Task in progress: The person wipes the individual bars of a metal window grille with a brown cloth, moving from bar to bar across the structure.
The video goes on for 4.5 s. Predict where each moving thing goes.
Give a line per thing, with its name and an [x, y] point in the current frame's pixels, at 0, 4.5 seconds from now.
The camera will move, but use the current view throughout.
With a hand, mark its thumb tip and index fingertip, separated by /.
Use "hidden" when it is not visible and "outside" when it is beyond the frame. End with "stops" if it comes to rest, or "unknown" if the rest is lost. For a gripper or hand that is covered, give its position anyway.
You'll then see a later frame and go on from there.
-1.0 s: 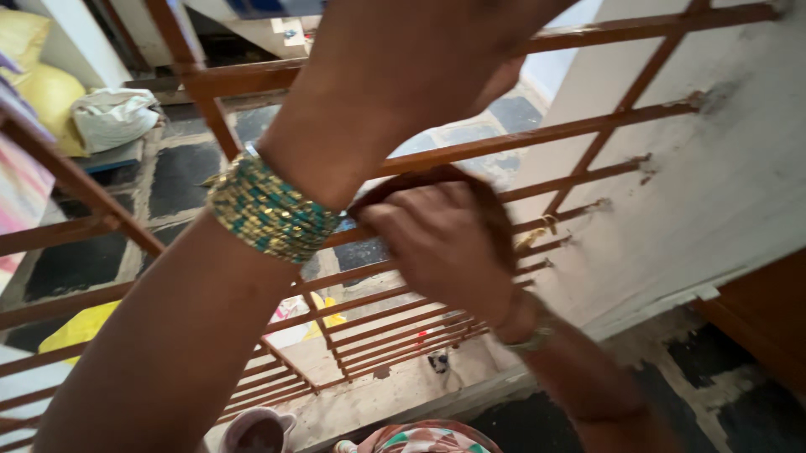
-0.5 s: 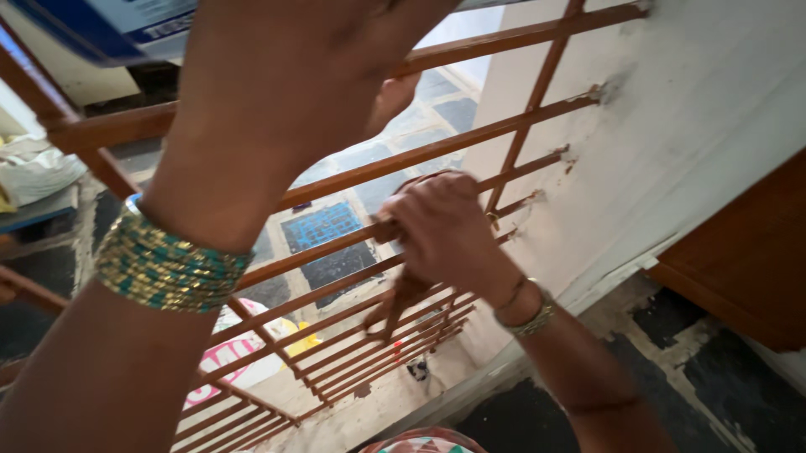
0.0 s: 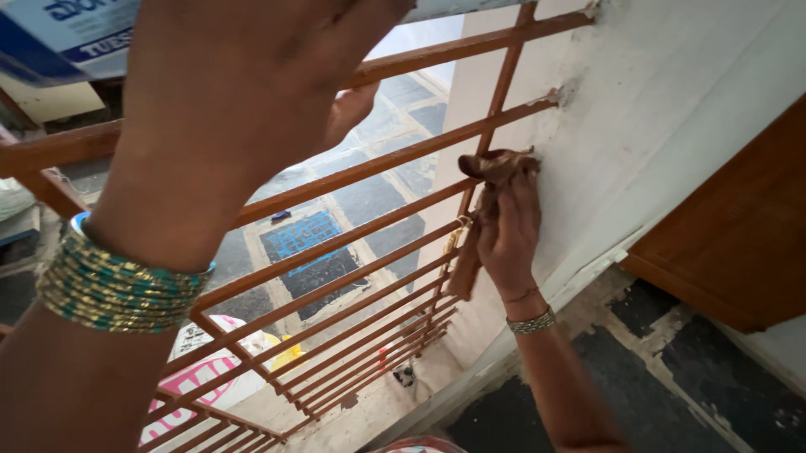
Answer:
brown cloth: [489, 189] [453, 268]
left hand: [330, 62]/outside [296, 74]/[259, 45]
right hand: [493, 206]/[502, 180] [417, 260]/[418, 252]

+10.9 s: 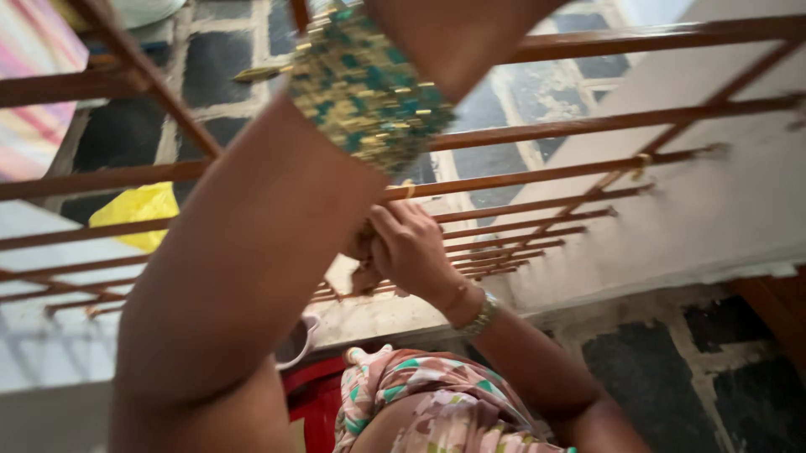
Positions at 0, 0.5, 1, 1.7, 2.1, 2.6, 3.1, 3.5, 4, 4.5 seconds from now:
brown cloth: [368, 258] [481, 250] [526, 230] [529, 255] [519, 238] [456, 231] [565, 225] [500, 235] [570, 224] [588, 231]
right hand: [382, 233]/[372, 212] [501, 242]/[491, 210] [550, 229]/[548, 191] [545, 230]/[542, 216] [549, 234]/[543, 200] [474, 221]/[472, 200] [585, 229]/[592, 206] [526, 241]/[531, 210] [596, 230]/[609, 207] [616, 222]/[630, 200]

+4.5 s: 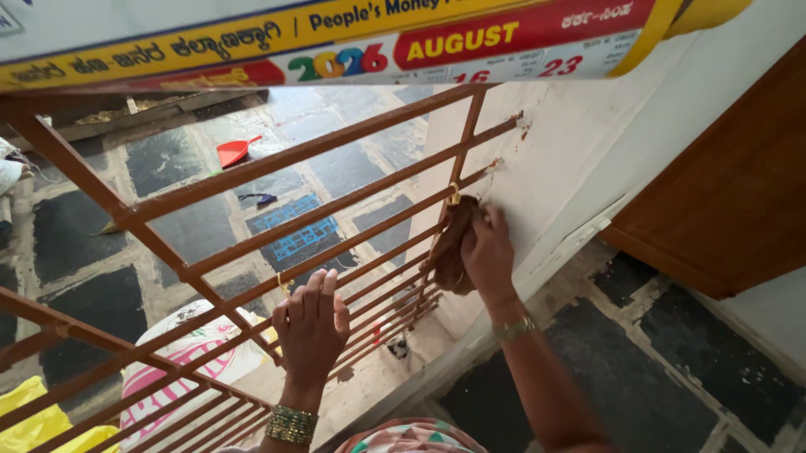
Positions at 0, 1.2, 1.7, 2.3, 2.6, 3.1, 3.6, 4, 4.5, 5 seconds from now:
brown cloth: [453, 243] [423, 319] [426, 332] [527, 214] [446, 168] [452, 177] [399, 173] [218, 235] [212, 247] [255, 255]
left hand: [336, 294]/[329, 270] [381, 339]/[377, 343] [353, 342]/[348, 336] [322, 221]/[273, 226] [345, 231]/[286, 265] [343, 232]/[297, 240] [205, 234]/[207, 216] [230, 247]/[220, 220] [246, 223]/[198, 176] [274, 238]/[249, 208]
right hand: [469, 226]/[469, 206] [477, 281]/[463, 275] [474, 272]/[468, 282] [500, 156]/[489, 151] [476, 114]/[470, 100] [434, 127]/[439, 103] [338, 164]/[352, 135] [157, 182]/[159, 157] [172, 219]/[153, 174] [205, 246]/[189, 191]

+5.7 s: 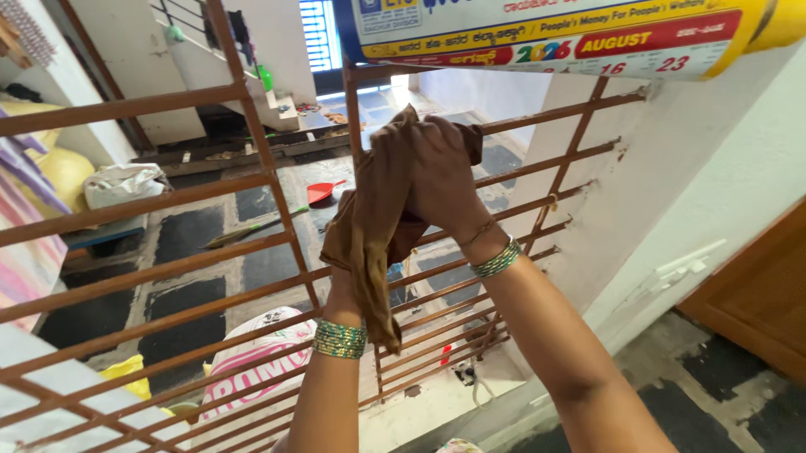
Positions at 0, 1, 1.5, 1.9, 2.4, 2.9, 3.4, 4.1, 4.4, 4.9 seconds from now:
brown cloth: [388, 201] [435, 183] [562, 148] [541, 155] [573, 159] [568, 153] [557, 162] [595, 145] [589, 146] [598, 164]
left hand: [389, 208]/[380, 185] [371, 192]/[380, 196] [368, 190]/[378, 194] [448, 207]/[414, 175] [511, 158]/[491, 120] [492, 148]/[496, 106] stops
right hand: [393, 169]/[393, 129] [423, 157]/[430, 121] [556, 109]/[558, 85] [561, 99]/[575, 75] [606, 73]/[614, 54] [608, 69]/[623, 48] [583, 98]/[604, 73] [591, 84]/[615, 57] [557, 139]/[582, 111] [555, 149]/[580, 121]

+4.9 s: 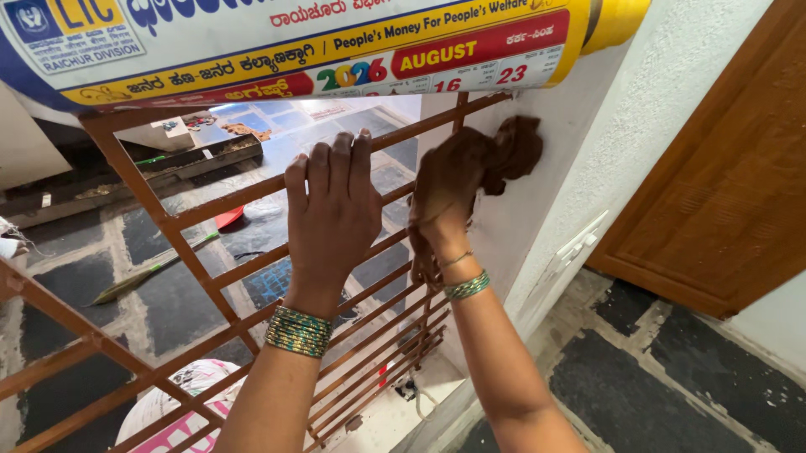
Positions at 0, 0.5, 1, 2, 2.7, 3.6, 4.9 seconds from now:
brown cloth: [479, 170] [469, 174] [471, 187] [475, 235] [443, 232] [452, 234] [464, 246]
right hand: [436, 160]/[454, 129] [460, 127]/[472, 92] [431, 204]/[435, 186] [483, 229]/[490, 193] [446, 200]/[447, 190] [446, 245]/[449, 222] [458, 220]/[456, 194]

